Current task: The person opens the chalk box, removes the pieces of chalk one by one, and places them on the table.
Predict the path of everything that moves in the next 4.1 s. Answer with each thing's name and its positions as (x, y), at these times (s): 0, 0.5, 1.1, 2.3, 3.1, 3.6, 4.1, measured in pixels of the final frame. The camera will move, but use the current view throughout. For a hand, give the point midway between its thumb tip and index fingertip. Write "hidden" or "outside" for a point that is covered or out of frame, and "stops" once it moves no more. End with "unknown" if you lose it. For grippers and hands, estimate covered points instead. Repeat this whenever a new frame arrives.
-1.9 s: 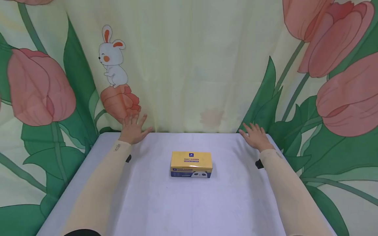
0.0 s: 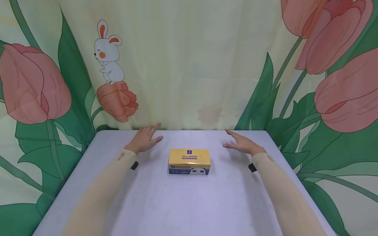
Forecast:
left hand: (163, 131) (166, 137) (172, 144) (180, 154) (181, 159) stops
right hand: (226, 138) (220, 141) (211, 150) (205, 158) stops

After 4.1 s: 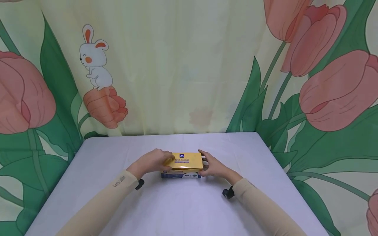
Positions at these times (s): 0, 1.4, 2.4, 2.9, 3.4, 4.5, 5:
left hand: (174, 166) (172, 146) (179, 157) (187, 173) (184, 174) (170, 159) (168, 156)
right hand: (199, 162) (200, 165) (201, 160) (189, 171) (187, 173) (202, 158) (203, 158)

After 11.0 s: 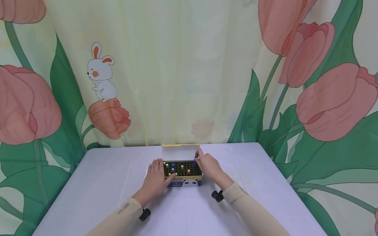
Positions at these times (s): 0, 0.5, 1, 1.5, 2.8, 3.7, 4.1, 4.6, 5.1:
blue chalk stick: (195, 161) (195, 161) (197, 156) (204, 150) (228, 153) (243, 160) (242, 164) hidden hidden
right hand: (197, 159) (198, 157) (200, 151) (207, 143) (231, 142) (243, 159) (244, 165) (243, 167) (243, 168)

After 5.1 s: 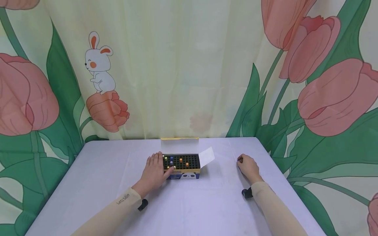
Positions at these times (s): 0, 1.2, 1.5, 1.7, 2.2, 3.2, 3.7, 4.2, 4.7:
right hand: (241, 162) (240, 142) (234, 133) (225, 131) (205, 137) (188, 163) stops

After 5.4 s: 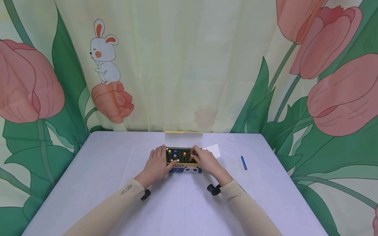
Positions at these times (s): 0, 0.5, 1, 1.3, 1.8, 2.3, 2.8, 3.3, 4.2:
orange chalk stick: (191, 157) (192, 156) (192, 155) (192, 155) (193, 154) (195, 152) (200, 150) (219, 146) (233, 158)
right hand: (192, 156) (193, 153) (195, 151) (196, 150) (196, 150) (200, 145) (206, 143) (223, 141) (235, 152)

